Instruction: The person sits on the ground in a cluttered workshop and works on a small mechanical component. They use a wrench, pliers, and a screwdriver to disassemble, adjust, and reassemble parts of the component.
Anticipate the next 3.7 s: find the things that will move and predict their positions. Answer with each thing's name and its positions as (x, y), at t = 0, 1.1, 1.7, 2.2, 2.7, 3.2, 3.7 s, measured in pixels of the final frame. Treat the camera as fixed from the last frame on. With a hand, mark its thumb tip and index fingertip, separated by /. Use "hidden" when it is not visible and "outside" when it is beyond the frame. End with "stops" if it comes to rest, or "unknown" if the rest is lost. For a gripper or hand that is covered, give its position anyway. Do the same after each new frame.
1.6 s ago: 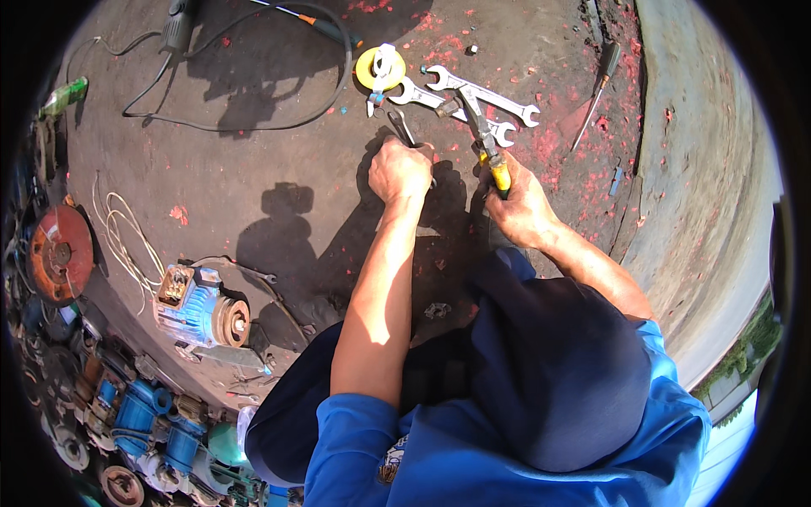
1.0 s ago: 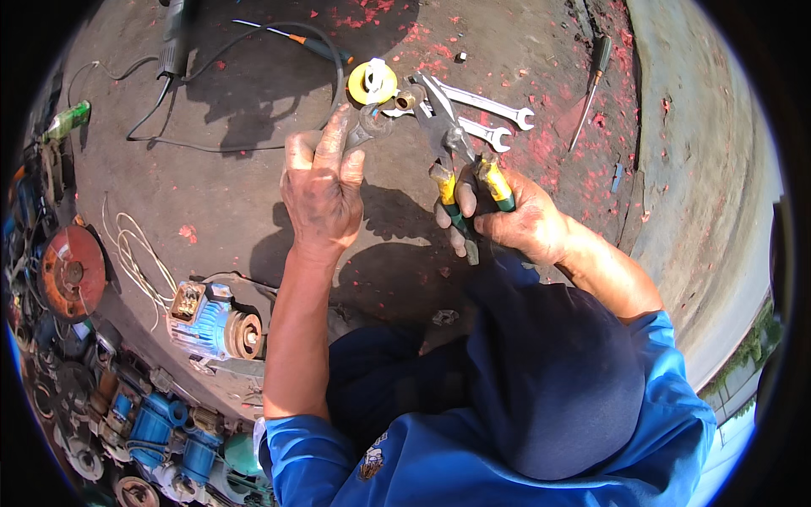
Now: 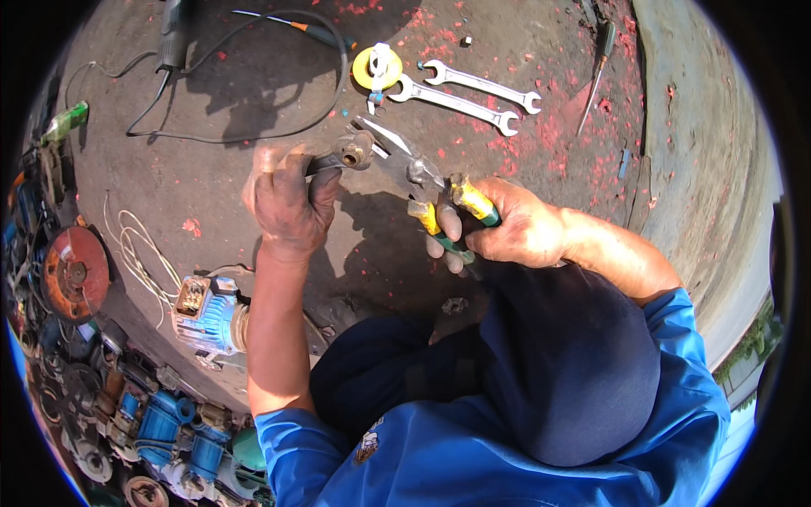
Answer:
pliers with yellow and green handles: (419, 172) (455, 131) (499, 152) (494, 146) (468, 137) (462, 140) (463, 143)
small dark steel wrench: (322, 162) (323, 144) (407, 104) (397, 96) (340, 115) (371, 127) (363, 134)
small brass pipe fitting: (354, 153) (403, 108) (403, 108) (426, 97) (389, 110) (403, 114) (405, 118)
left hand: (341, 166)/(308, 141) (324, 156)/(319, 146) (423, 110)/(403, 102) (431, 105)/(410, 91) (401, 127)/(374, 102) (418, 125)/(393, 106) (416, 129)/(396, 110)
right hand: (476, 253)/(451, 238) (475, 205)/(462, 187) (507, 203)/(505, 194) (507, 202)/(500, 180) (497, 198)/(472, 172) (492, 206)/(468, 177) (495, 202)/(483, 157)

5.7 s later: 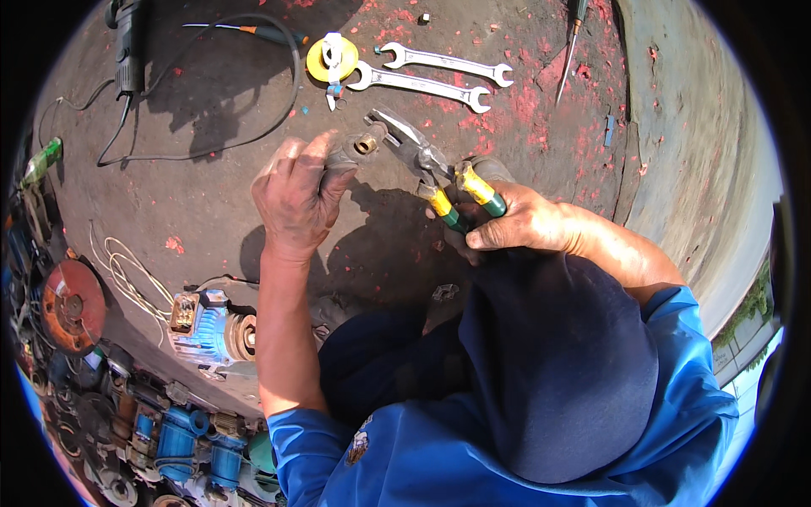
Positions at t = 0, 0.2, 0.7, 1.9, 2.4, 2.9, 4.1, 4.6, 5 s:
pliers with yellow and green handles: (430, 164) (427, 158) (422, 165) (422, 164) (437, 116) (445, 120) (401, 152) (399, 155) (405, 148)
small dark steel wrench: (337, 160) (338, 157) (334, 163) (366, 144) (375, 166) (391, 162) (377, 176) stops
small brass pipe fitting: (367, 141) (367, 134) (362, 143) (356, 144) (375, 104) (391, 86) (322, 150) (320, 155) (325, 142)
left hand: (359, 166)/(334, 136) (361, 165)/(335, 138) (358, 166)/(329, 145) (379, 152)/(358, 138) (340, 126)/(401, 157) (384, 152)/(373, 160) (279, 141)/(315, 138) (279, 158)/(308, 127) (276, 150)/(314, 128)
right hand: (465, 245)/(433, 219) (464, 239)/(432, 223) (469, 253)/(428, 228) (461, 250)/(424, 212) (469, 158)/(461, 99) (474, 173)/(461, 124) (449, 199)/(425, 137) (447, 200)/(424, 137) (446, 192)/(428, 134)

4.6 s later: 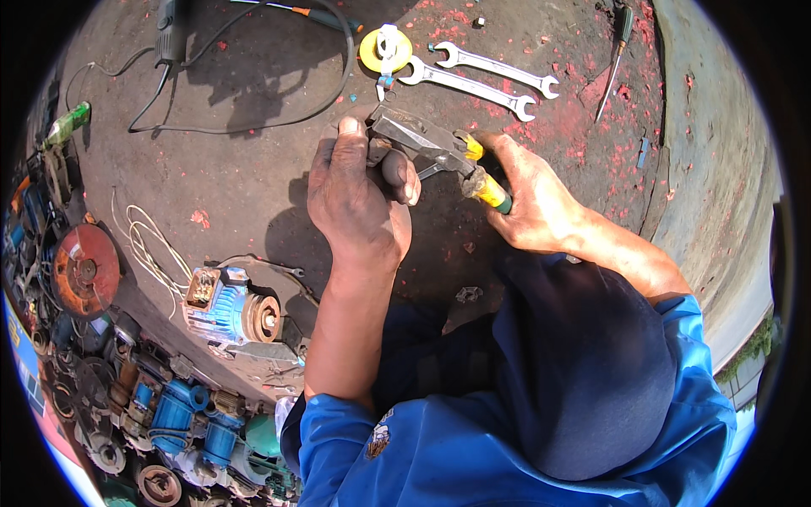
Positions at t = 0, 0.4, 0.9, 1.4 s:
small brass pipe fitting: (378, 142) (384, 130) (382, 135) (387, 126)

